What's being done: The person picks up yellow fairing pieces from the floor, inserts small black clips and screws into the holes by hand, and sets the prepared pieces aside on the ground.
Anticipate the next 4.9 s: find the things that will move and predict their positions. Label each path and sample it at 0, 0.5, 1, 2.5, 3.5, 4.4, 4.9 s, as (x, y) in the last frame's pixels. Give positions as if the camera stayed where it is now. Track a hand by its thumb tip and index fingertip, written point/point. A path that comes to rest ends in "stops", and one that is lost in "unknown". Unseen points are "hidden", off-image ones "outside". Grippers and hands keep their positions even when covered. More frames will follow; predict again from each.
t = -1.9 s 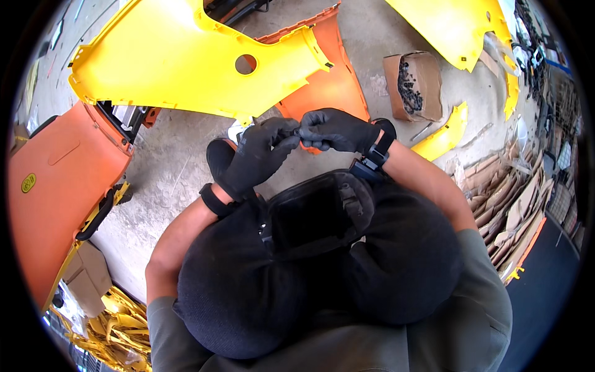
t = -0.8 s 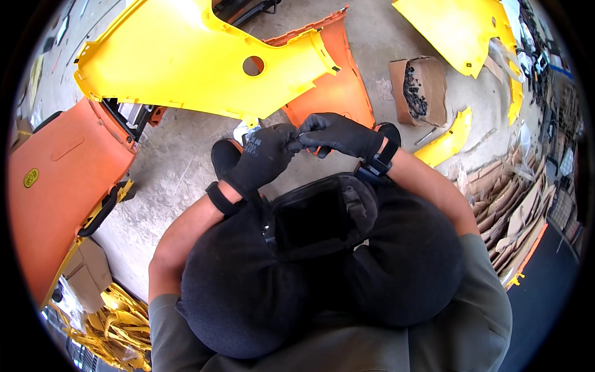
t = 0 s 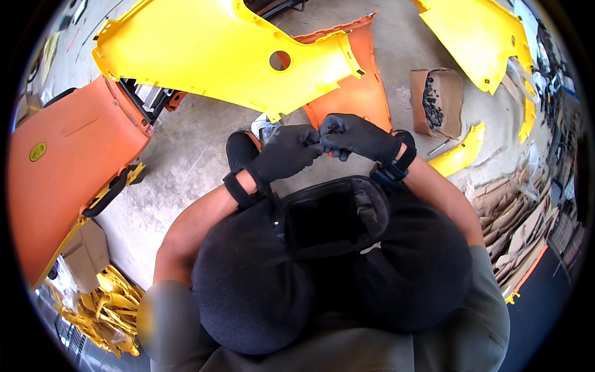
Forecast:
large yellow fairing with round hole: (216, 51) (216, 51) (216, 51) (216, 51) (227, 65) stops
small black clip: (318, 140) (313, 147) (273, 126) (269, 119) (269, 120) (270, 118) (276, 118)
left hand: (321, 150)/(320, 148) (307, 149)/(311, 149) (270, 140)/(271, 134) (264, 126)/(274, 135) (259, 122)/(271, 131) (263, 122)/(275, 127) (265, 120)/(279, 125)
right hand: (325, 138)/(326, 139) (326, 149)/(325, 143) (407, 122)/(406, 116) (335, 73)/(319, 84) (327, 73)/(312, 79) stops

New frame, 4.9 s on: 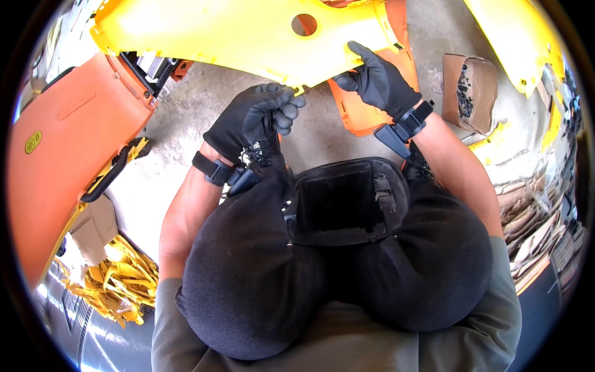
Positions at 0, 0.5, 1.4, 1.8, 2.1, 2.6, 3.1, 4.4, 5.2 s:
large yellow fairing with round hole: (240, 27) (242, 28) (249, 33) (242, 19) (228, 12) (234, 9) (217, 19) stops
narrow curved yellow fairing: (487, 140) (487, 140) (487, 140) (487, 140) (487, 140) (487, 140) (487, 140) (471, 153) (501, 163)
small black clip: (295, 90) (300, 91) (302, 98) (303, 100) hidden hidden hidden hidden hidden
left hand: (282, 92)/(297, 98) (287, 88)/(301, 98) (292, 96)/(300, 98) (298, 95)/(306, 101) (306, 98)/(310, 105) (275, 63)/(288, 61) (250, 74)/(271, 74) (310, 116)/(317, 100) (283, 86)/(303, 90)
right hand: (357, 47)/(336, 46) (360, 48)/(339, 47) (361, 57)/(340, 61) (359, 63)/(342, 60) (361, 63)/(341, 63) (373, 53)/(353, 57) (385, 94)/(373, 95) (453, 166)/(451, 166) (468, 157)/(462, 156)

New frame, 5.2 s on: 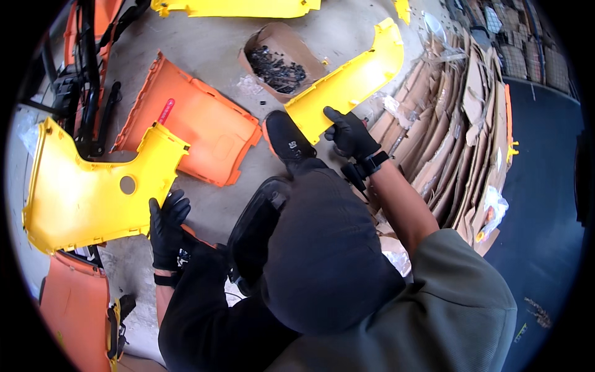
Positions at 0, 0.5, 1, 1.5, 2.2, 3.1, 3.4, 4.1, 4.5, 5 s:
large yellow fairing with round hole: (88, 200) (73, 214) (52, 246) hidden (67, 210) (69, 203) (68, 205) (69, 204) (68, 202) (68, 197)
narrow curved yellow fairing: (349, 84) (324, 68) (430, 99) (354, 76) (216, 96) (234, 77) stops
large yellow fairing with long curved arm: (242, 7) (242, 7) (242, 7) (242, 7) (242, 7) (242, 7) (242, 7) outside outside outside
small cardboard box with plastic bag: hidden outside outside outside outside outside outside outside (347, 37) (348, 46)
left hand: (154, 204)/(171, 191) (129, 226)/(134, 204) (113, 262)/(113, 234) (108, 262)/(103, 230) (125, 221)/(129, 201) (123, 211)/(133, 194) (121, 211)/(133, 196) (124, 214)/(138, 200) (123, 211)/(136, 195) (123, 207)/(137, 194)
right hand: (327, 109)/(323, 113) (287, 97)/(288, 107) (314, 93)/(307, 95) (278, 62)/(272, 71) (218, 141)/(217, 141) (319, 75)/(313, 78) (322, 7)/(313, 10) outside (308, 44)/(310, 43) (355, 33)/(352, 28)

